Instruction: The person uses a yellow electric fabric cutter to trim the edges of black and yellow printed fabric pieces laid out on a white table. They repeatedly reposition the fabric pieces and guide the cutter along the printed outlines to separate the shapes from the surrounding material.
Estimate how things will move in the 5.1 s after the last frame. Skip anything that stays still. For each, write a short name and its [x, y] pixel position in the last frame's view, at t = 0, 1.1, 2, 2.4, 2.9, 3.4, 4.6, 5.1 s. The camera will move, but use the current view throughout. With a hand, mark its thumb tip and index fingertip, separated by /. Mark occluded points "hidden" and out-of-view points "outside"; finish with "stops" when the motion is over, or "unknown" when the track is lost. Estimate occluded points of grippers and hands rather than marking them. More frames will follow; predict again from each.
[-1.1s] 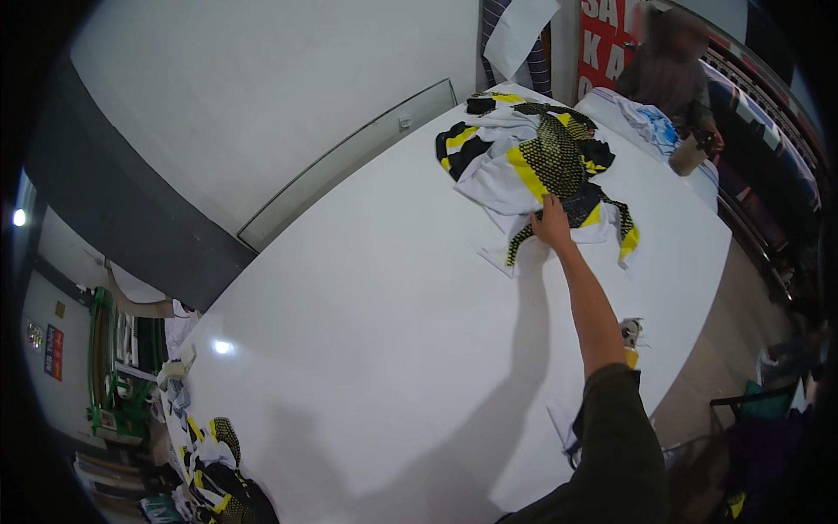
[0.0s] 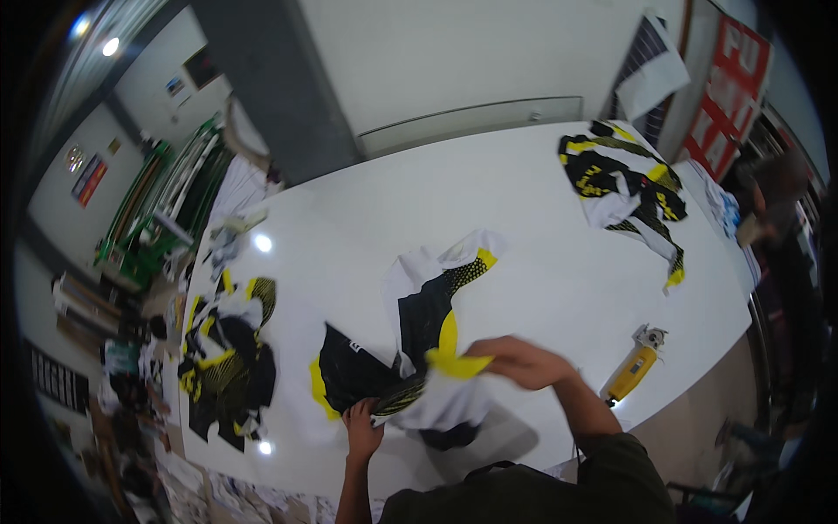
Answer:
black and yellow printed white fabric sheet: [412, 354] [290, 398] [392, 303] [419, 236] [409, 279] [416, 286] [414, 299] [414, 299]
left hand: [380, 425]/[376, 402] [86, 416]/[77, 394] [143, 260]/[136, 246] [141, 312]/[132, 296] [235, 390]/[227, 375] [317, 367]/[299, 353] unknown
right hand: [483, 368]/[464, 363] [563, 305]/[575, 287] [641, 136]/[638, 127] [731, 162]/[738, 138] [628, 291]/[614, 274] [544, 326]/[541, 302] [550, 364]/[551, 345] [653, 356]/[671, 354]

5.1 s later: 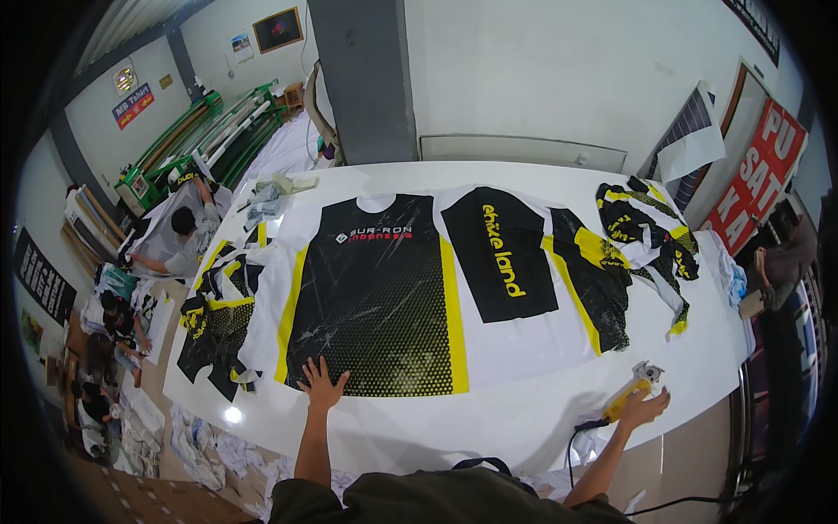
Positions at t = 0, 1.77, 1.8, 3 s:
yellow electric fabric cutter: [628, 397] [480, 438] [481, 436] [470, 353]
left hand: [348, 375]/[320, 359] [367, 388]/[336, 355] stops
right hand: [648, 387]/[663, 389] [480, 458]/[501, 451] [479, 456]/[500, 450] [474, 376]/[493, 371]

